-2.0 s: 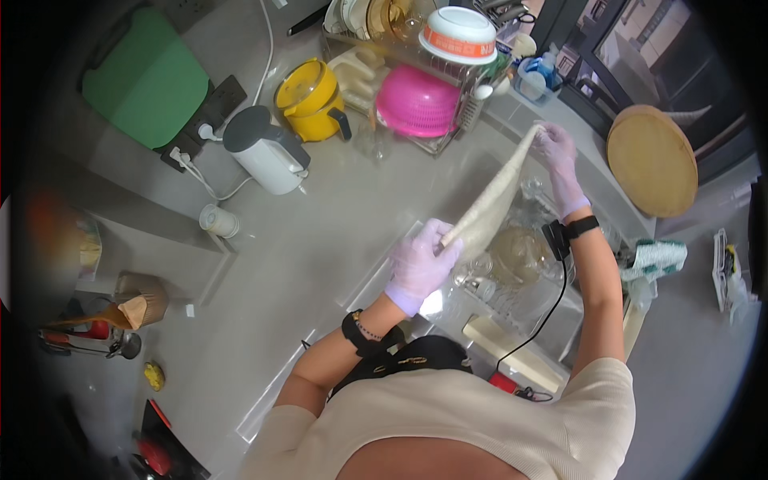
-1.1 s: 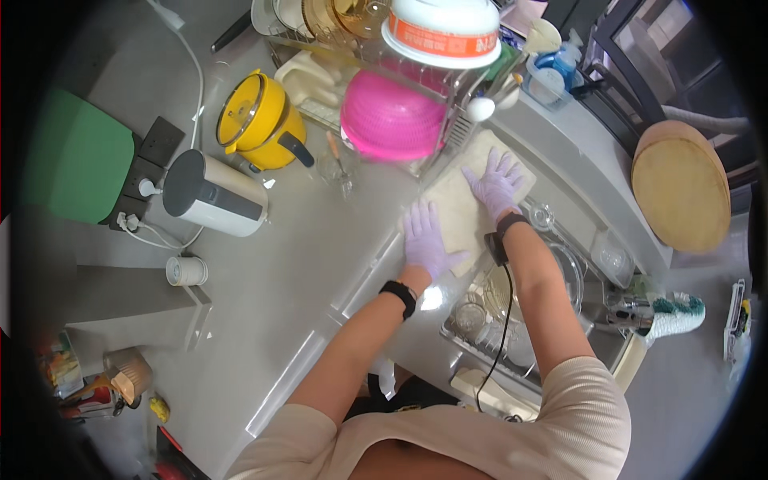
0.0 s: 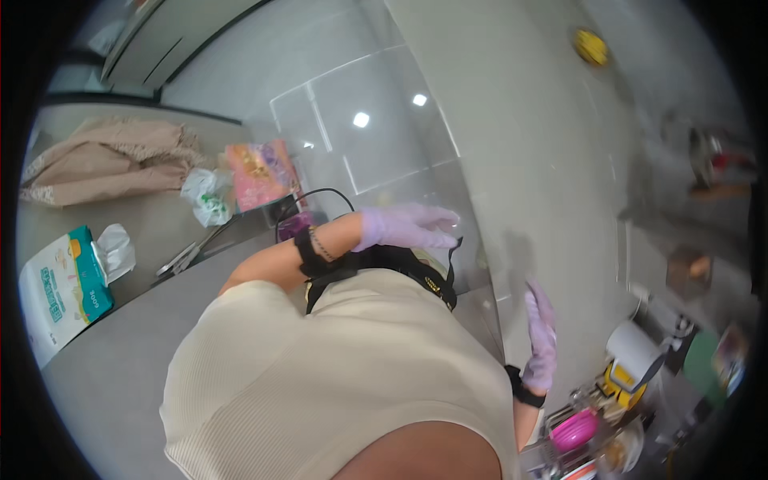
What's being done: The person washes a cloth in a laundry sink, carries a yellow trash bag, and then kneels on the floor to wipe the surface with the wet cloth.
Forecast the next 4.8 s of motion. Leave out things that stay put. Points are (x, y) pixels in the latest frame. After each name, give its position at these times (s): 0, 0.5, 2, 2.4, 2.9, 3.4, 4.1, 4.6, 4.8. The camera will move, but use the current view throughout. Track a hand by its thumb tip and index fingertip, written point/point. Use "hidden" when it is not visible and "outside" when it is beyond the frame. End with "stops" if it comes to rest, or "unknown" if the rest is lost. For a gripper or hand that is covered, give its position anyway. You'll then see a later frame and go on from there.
left hand: (449, 241)/(455, 221) (197, 112)/(207, 111) (112, 76)/(111, 83) (104, 130)/(107, 136) (83, 133)/(84, 135) (77, 159)/(80, 160) (74, 127)/(77, 125) (72, 128)/(74, 127) (68, 126)/(70, 125)
right hand: (529, 298)/(535, 282) (397, 68)/(401, 67) unknown

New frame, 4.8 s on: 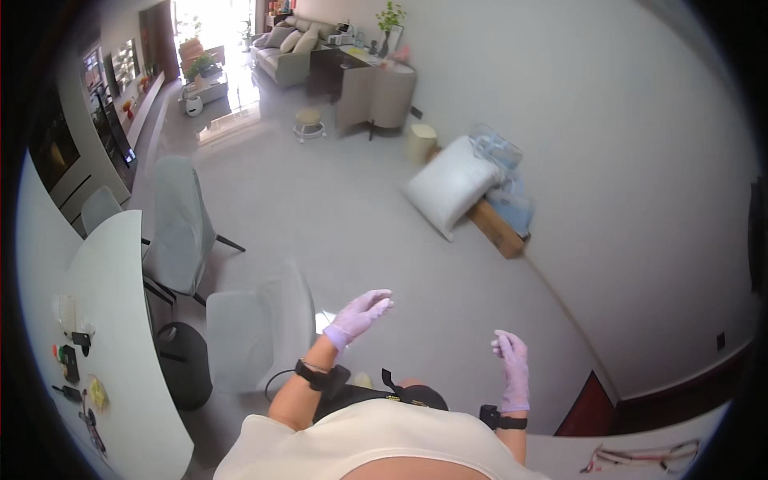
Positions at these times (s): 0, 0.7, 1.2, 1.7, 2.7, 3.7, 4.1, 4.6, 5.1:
left hand: (388, 304)/(391, 295) (290, 192)/(289, 194) (280, 120)/(275, 124) (279, 102)/(276, 106) (247, 58)/(247, 63) (234, 41)/(236, 44) (219, 51)/(220, 54) (229, 36)/(230, 37) (220, 43)/(219, 46)
right hand: (501, 334)/(496, 331) (374, 143)/(373, 145) (349, 122)/(350, 124) (327, 85)/(328, 89) (288, 60)/(290, 62) (270, 47)/(272, 49) (243, 34)/(243, 36) (253, 36)/(254, 39) (236, 26)/(235, 28)

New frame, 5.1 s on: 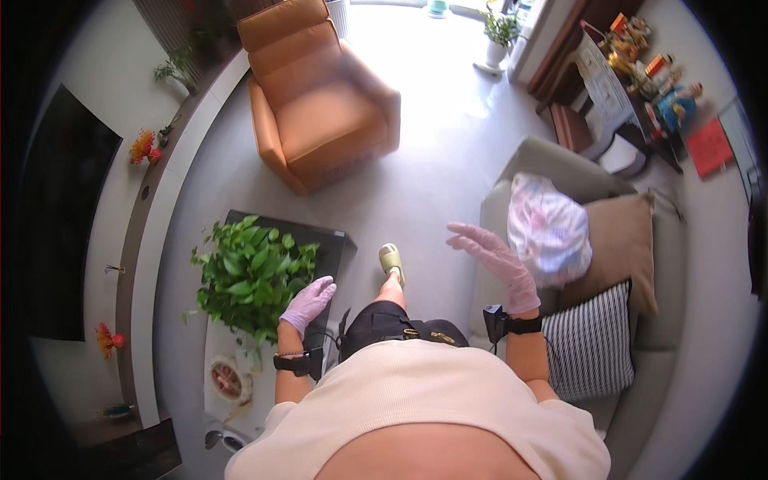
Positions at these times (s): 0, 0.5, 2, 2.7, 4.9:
left hand: (333, 284)/(330, 277) (420, 87)/(418, 87) outside outside outside
right hand: (466, 243)/(458, 229) (511, 146)/(508, 150) outside outside outside

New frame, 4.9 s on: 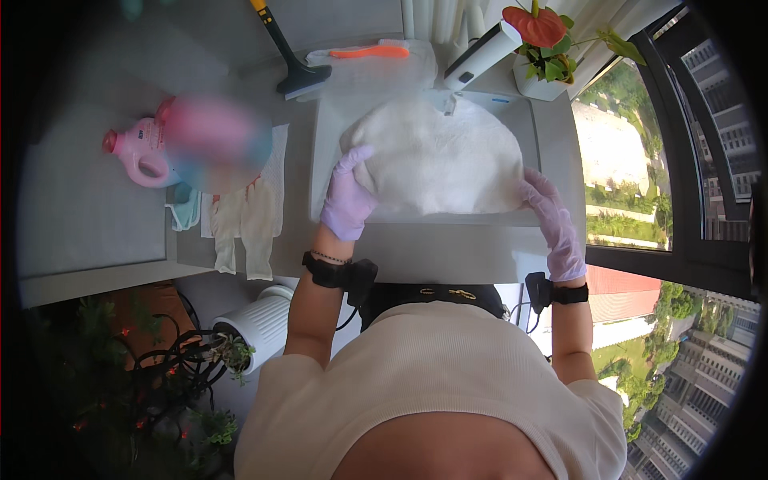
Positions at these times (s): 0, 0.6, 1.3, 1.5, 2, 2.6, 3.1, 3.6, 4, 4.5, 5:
off-white cleaning cloth: (434, 158) (425, 100) (419, 95) (410, 101) (410, 121) (422, 98) (391, 101) (431, 108) (416, 83) (437, 90) (456, 78)
left hand: (367, 148)/(383, 135) (439, 110)/(445, 105) (430, 108)/(428, 97) (419, 107)/(415, 100) (448, 87)/(432, 90) (452, 104)/(457, 93) (386, 101)/(392, 97) (442, 137)/(431, 99) (439, 109)/(424, 93) (422, 113)/(417, 89) (427, 105)/(426, 84)
right hand: (526, 179)/(524, 166) (475, 80)/(480, 73) (450, 112)/(447, 105) (452, 97)/(457, 101) (455, 93)/(452, 94) (475, 128)/(468, 109) (454, 112)/(455, 103) (455, 113)/(443, 118) (491, 97)/(490, 99) (479, 72)/(473, 85) (479, 70)/(481, 90)

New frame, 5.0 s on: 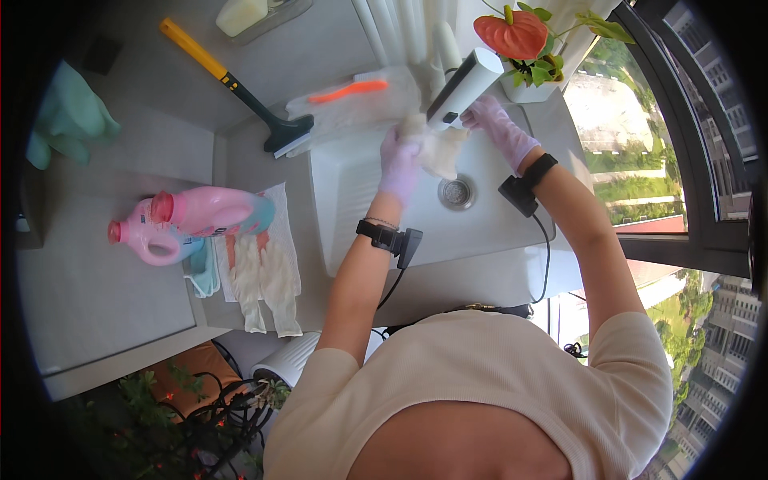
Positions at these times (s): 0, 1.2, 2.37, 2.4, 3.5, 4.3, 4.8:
off-white cleaning cloth: (434, 146) (429, 177) (424, 187) (425, 185) (423, 198) (432, 204) (427, 234)
left hand: (417, 144)/(410, 121) (386, 154)/(412, 151) (428, 158)/(426, 166) (422, 155)/(427, 161) (416, 174)/(416, 171) (383, 187)/(411, 173) (423, 245)/(421, 212)
right hand: (460, 94)/(466, 114) (449, 174)/(413, 185) (413, 210)/(420, 192) (417, 206)/(420, 191) (424, 199)/(429, 194) (459, 171)/(447, 173) (469, 167)/(444, 168)

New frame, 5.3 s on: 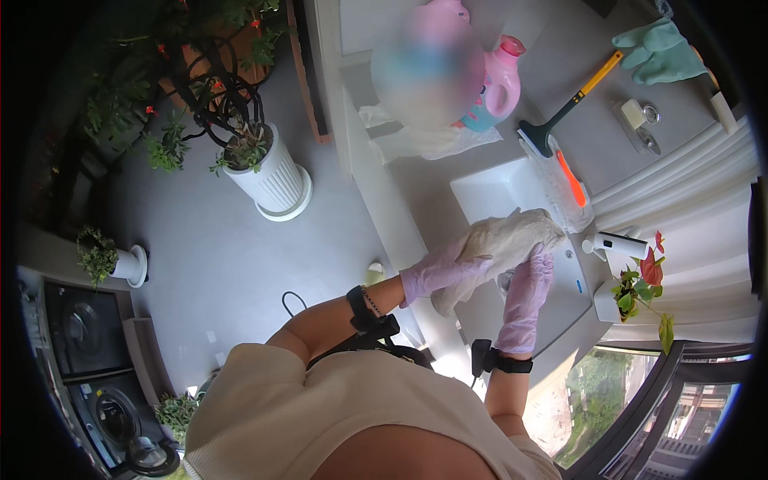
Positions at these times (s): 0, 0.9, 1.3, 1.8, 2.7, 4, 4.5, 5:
off-white cleaning cloth: (499, 245) (141, 362) (119, 320) (85, 255) (107, 121) (120, 70) (147, 34) (153, 31)
left hand: (483, 266)/(481, 235) (156, 354)/(146, 330) (127, 321)/(122, 313) (84, 254)/(90, 242) (104, 118)/(109, 112) (122, 69)/(122, 70) (148, 34)/(149, 32) (154, 29)/(155, 31)
right hand: (539, 249)/(534, 234) (142, 358)/(130, 345) (123, 344)/(107, 327) (83, 229)/(85, 244) (115, 107)/(118, 112) (144, 46)/(145, 48) (160, 25)/(162, 26) (160, 20)/(161, 22)

